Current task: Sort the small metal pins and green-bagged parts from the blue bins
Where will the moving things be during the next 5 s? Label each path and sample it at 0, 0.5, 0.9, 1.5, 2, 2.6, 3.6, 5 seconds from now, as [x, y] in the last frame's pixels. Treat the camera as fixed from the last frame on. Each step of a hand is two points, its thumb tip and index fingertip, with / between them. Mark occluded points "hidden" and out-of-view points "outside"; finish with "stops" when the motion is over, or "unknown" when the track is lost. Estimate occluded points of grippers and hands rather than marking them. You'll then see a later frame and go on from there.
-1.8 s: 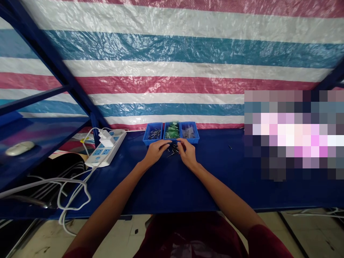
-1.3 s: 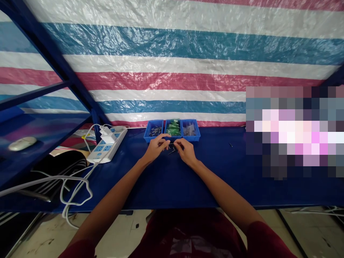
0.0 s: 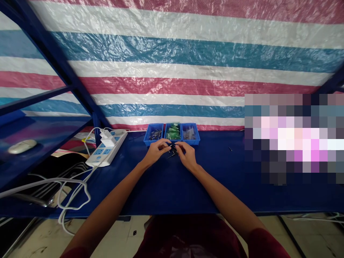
left hand: [171, 147]/[171, 144] [171, 146]/[170, 144] [171, 146]/[170, 147] [170, 145]/[169, 146] [169, 142]/[169, 143] [170, 144]/[172, 145] [169, 146]/[168, 148] [173, 156]/[172, 153]
right hand: [177, 146]/[174, 144] [172, 150]/[172, 152] [176, 146]/[174, 148] [175, 147]/[174, 149] [176, 145]/[173, 147] [180, 144]/[175, 144] [176, 146]/[173, 149] [176, 146]/[173, 148]

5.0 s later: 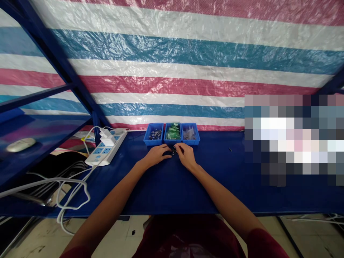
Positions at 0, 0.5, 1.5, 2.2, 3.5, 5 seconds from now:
small metal pin: hidden hidden [172, 147] [173, 145] [170, 148] [167, 140]
left hand: [172, 156]/[172, 153] [171, 154]/[172, 155] [170, 147]/[171, 148] [170, 145]/[169, 151] [169, 143]/[165, 155] [168, 142]/[171, 140]

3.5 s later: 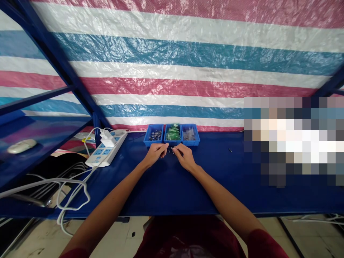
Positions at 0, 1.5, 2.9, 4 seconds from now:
small metal pin: [170, 148] [167, 140] hidden hidden
left hand: [169, 144]/[165, 155] [168, 143]/[171, 141] [170, 146]/[169, 145] [165, 140]/[167, 139]
right hand: [174, 149]/[172, 154] [177, 145]/[173, 148] stops

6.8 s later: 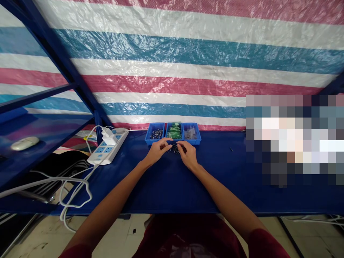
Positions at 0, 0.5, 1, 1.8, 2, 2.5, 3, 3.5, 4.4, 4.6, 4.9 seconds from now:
small metal pin: [175, 143] [172, 145] [160, 129] hidden hidden hidden hidden hidden hidden hidden hidden
small metal pin: hidden hidden hidden hidden hidden [173, 148] [174, 146] [172, 146] [168, 140] hidden hidden
left hand: [172, 146]/[173, 141] [170, 143]/[169, 147] [160, 134]/[161, 135] [165, 151]/[164, 152] [166, 150]/[167, 152] [172, 146]/[172, 148] [172, 147]/[172, 146] [170, 145]/[168, 150] [168, 141]/[169, 140] [167, 140]/[167, 141] [170, 144]/[173, 143]
right hand: [179, 145]/[175, 144] [177, 146]/[175, 148] [179, 144]/[175, 146] [178, 145]/[175, 148] [178, 145]/[175, 147] [175, 148]/[173, 151] [177, 145]/[175, 150] [175, 147]/[173, 149] [179, 145]/[175, 146] stops

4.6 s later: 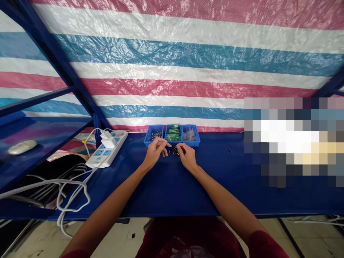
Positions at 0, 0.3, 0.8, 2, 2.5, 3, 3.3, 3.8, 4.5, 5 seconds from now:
left hand: [166, 142]/[166, 143] [169, 146]/[172, 145] [169, 145]/[171, 144] [155, 134]/[158, 136] [161, 147]/[164, 144] [161, 147]/[161, 143] [164, 150]/[166, 142] [163, 148]/[164, 144] [162, 154]/[165, 147] [167, 151]/[168, 149]
right hand: [178, 146]/[175, 148] [178, 146]/[175, 148] [176, 147]/[174, 146] [177, 147]/[175, 146] [177, 147]/[174, 148] [177, 148]/[173, 144] [177, 149]/[175, 140] [176, 149]/[174, 142] [177, 149]/[174, 143] [177, 149]/[174, 145]

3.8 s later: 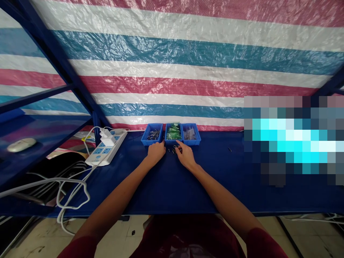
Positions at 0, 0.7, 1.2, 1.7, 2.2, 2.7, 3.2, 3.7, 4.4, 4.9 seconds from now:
left hand: [163, 147]/[164, 142] [162, 152]/[165, 145] [167, 150]/[168, 147] [157, 142]/[160, 140] [158, 142]/[164, 140] [167, 150]/[170, 148] [167, 150]/[168, 151] [167, 150]/[169, 151] [170, 148]/[171, 149] [169, 145]/[171, 145]
right hand: [176, 148]/[174, 140] [176, 148]/[174, 142] [177, 148]/[174, 144] [176, 148]/[174, 143] [176, 149]/[173, 147] [177, 148]/[174, 148] [177, 148]/[174, 148] [177, 148]/[174, 148] [177, 148]/[174, 147] [176, 146]/[174, 144]

